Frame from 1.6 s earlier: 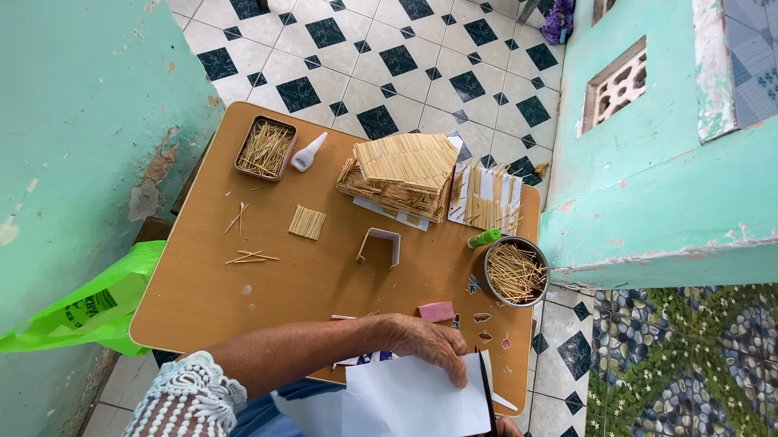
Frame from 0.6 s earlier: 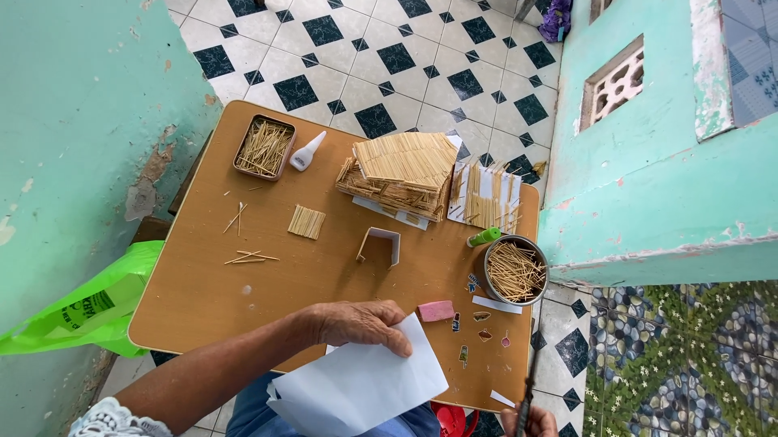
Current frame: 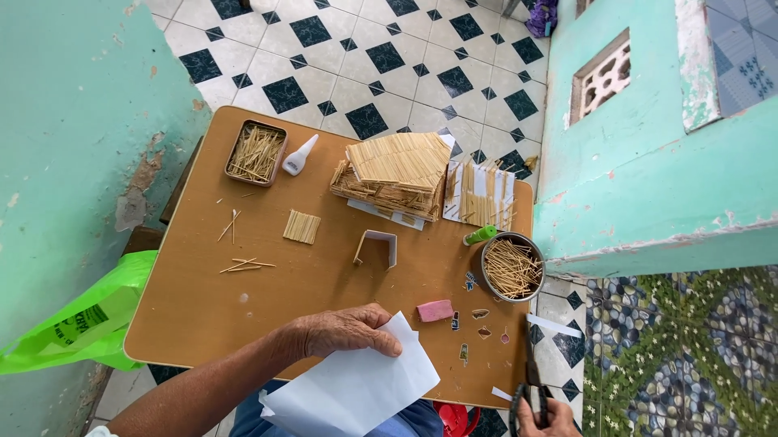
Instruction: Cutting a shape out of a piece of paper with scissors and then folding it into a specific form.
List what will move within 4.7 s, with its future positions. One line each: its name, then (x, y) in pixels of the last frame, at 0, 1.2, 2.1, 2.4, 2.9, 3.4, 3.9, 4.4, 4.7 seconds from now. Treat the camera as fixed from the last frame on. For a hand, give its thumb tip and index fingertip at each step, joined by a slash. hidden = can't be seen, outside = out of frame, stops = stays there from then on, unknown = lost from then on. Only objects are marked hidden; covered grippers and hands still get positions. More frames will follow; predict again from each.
white paper sheet: (355, 386) (340, 378) (302, 344) (292, 337) (290, 334) (289, 335) (326, 343) (247, 360) (247, 375)
black scissors: (532, 379) (583, 389) (498, 325) (492, 329) stops
pink eraser block: (435, 311) (435, 311) (435, 311) (436, 313) (416, 287) (443, 328) (442, 321) (442, 313) (442, 313)
left hand: (400, 351)/(407, 357) (382, 336)/(390, 346) (342, 291)/(346, 303) (322, 286)/(330, 295) (316, 282)/(325, 292) (321, 287)/(325, 296) (373, 298)/(364, 312) (311, 167)/(308, 167) (323, 149)/(304, 137)
right hand: (520, 399)/(541, 401) (560, 395)/(576, 389) (477, 336)/(475, 311) (441, 317)/(441, 307) (424, 280)/(420, 278) (466, 323)/(451, 319) (389, 326)/(386, 305) (288, 367)/(294, 361) (269, 381)/(292, 372)

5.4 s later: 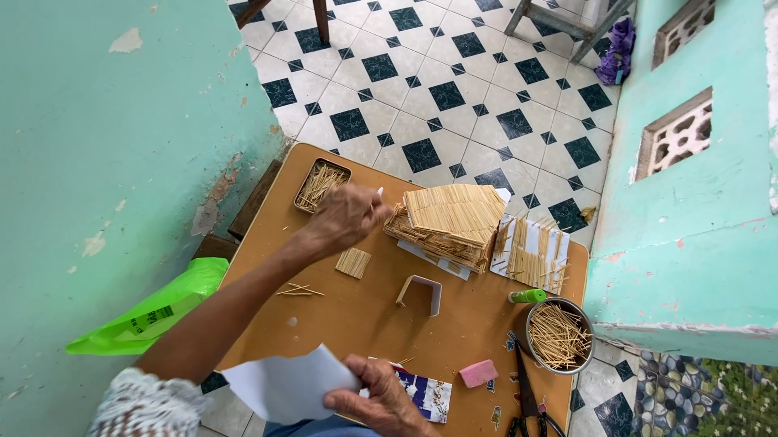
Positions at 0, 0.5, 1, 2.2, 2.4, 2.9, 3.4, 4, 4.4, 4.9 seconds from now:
white paper sheet: (292, 384) (314, 359) (332, 366) (361, 379) (361, 377) (364, 372) (370, 380) (372, 385) (355, 353) (345, 346)
left hand: (390, 206)/(373, 222) (361, 328)/(344, 328) (386, 338)/(386, 340) (416, 341)/(410, 347) (414, 339)/(409, 347) (411, 334)/(408, 339) (421, 349)/(417, 356) (441, 360)/(411, 359) (360, 332)/(365, 326) (340, 315)/(349, 310)
right hand: (325, 399)/(336, 396) (369, 355)/(366, 349) (395, 352)/(395, 348) (435, 378)/(432, 377) (442, 380)/(438, 371) (514, 431)/(524, 419) outside/(553, 423) (437, 377)/(457, 337) (430, 346)/(431, 332) (418, 345)/(416, 331)

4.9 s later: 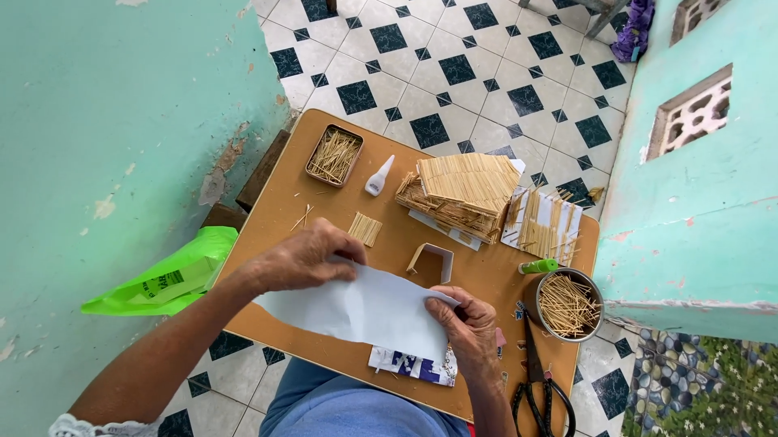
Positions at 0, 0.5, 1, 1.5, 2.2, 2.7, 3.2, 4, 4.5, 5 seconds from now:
white paper sheet: (359, 306) (323, 284) (351, 291) (365, 256) (333, 247) (334, 256) (347, 265) (355, 266) (360, 282) (349, 276)
black scissors: (535, 374) (535, 374) (535, 374) (534, 375) (534, 385) (511, 378) (488, 375) (486, 383) (474, 375) (468, 372)
left hand: (354, 275)/(363, 271) (340, 392)/(369, 356) (351, 316)/(354, 290) (380, 269)/(382, 255) (361, 263)/(343, 238) (366, 290)/(364, 263) (379, 284)/(362, 257) (385, 291)/(368, 266) (397, 324)/(389, 285) (392, 322)/(385, 285)
right hand: (430, 307)/(429, 294) (389, 290)/(388, 276) (435, 305)/(436, 297) (526, 410)/(544, 392) (562, 415)/(562, 390) (509, 422)/(509, 366) (482, 416)/(483, 358) (474, 416)/(478, 370) (464, 406)/(465, 361) (466, 407)/(461, 362)

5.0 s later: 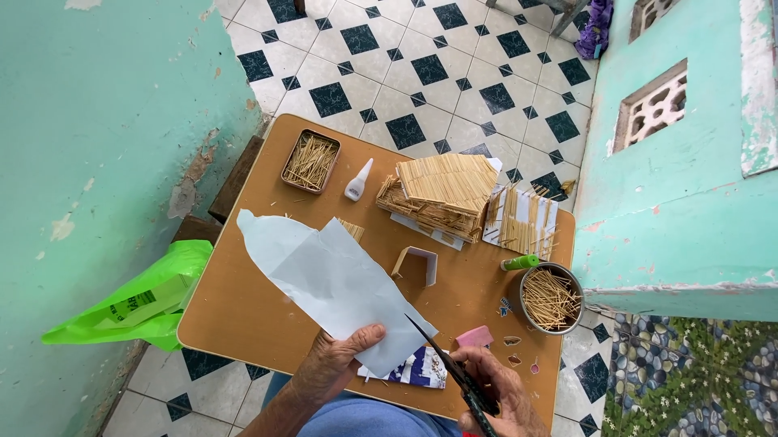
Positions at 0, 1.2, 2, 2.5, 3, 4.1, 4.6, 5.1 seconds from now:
white paper sheet: (331, 285) (347, 286) (368, 249) (374, 251) (379, 251) (388, 261) (388, 263) (391, 269)
black scissors: (457, 374) (468, 376) (485, 353) (483, 351) (485, 353) (483, 357) stops
left hand: (378, 330)/(369, 291) (393, 331)/(385, 300) (416, 301)/(409, 271) (419, 302)/(412, 275) (422, 302)/(423, 284) (427, 313)/(429, 295) (426, 312)/(424, 289) (430, 318)/(429, 298)
right hand: (456, 411)/(449, 364) (456, 411)/(463, 368) (471, 382)/(480, 340) (464, 378)/(474, 338) (468, 379)/(474, 338) (465, 381)/(480, 345) (465, 381)/(479, 351) (463, 382)/(475, 353)

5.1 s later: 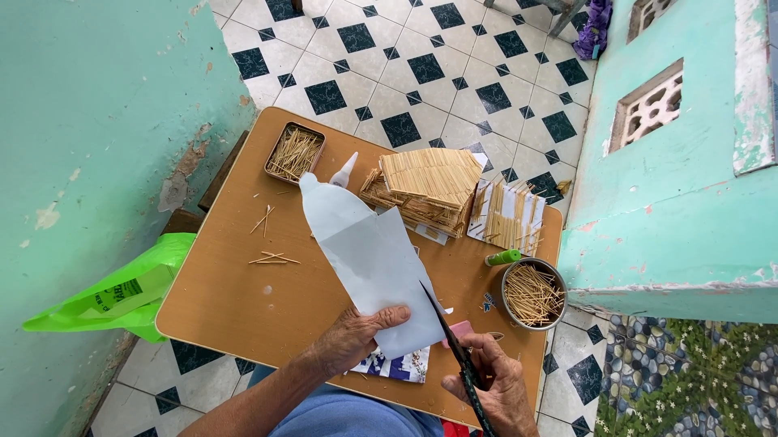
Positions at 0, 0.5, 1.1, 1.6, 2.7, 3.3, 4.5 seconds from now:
white paper sheet: (371, 261) (377, 262) (381, 267) (389, 269) (403, 285) (411, 293) (421, 291)
left hand: (407, 310)/(410, 291) (412, 314)/(417, 294) (414, 318)/(421, 305) (418, 323)/(421, 308) (428, 342)/(435, 331) (431, 358)/(439, 324) (427, 311)/(422, 312)
right hand: (442, 377)/(456, 348) (442, 374)/(456, 347) (441, 374)/(455, 351) (439, 373)/(452, 349) (439, 372)/(451, 344) (440, 371)/(455, 346) (442, 358)/(454, 340)

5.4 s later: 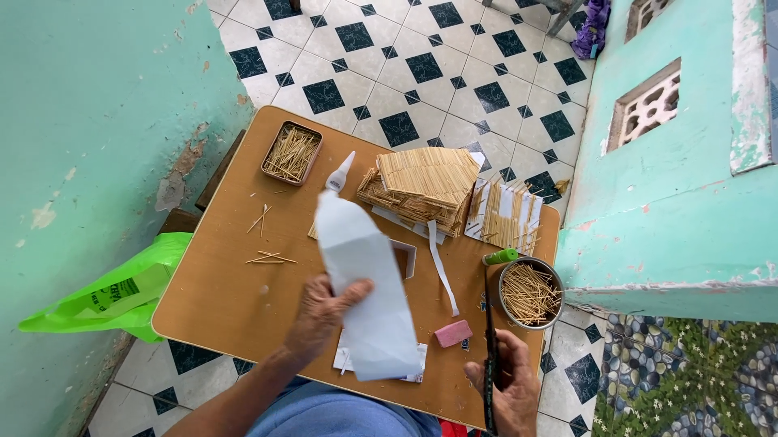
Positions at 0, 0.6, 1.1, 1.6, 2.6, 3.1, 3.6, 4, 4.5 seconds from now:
white paper sheet: (365, 285) (343, 273) (339, 261) (350, 263) (366, 276) (385, 298) (388, 301) (381, 300) (367, 293)
long white paper strip: (440, 267) (440, 267) (438, 266) (604, 346) hidden hidden hidden hidden hidden
left hand: (370, 287)/(372, 281) (347, 283)/(350, 278) (349, 280)/(360, 273) (360, 280)/(365, 282) (370, 290)/(377, 289) (379, 313)/(389, 307) (384, 317)/(395, 316) (377, 312)/(385, 294) (363, 309)/(369, 292)
right hand: (467, 365)/(493, 334) (488, 371)/(517, 351) (444, 305)/(467, 303) (592, 344)/(592, 369) (564, 351)/(574, 340) (436, 343)/(426, 324) (546, 321)/(540, 305) (536, 369)/(543, 368) (518, 354)/(524, 350)

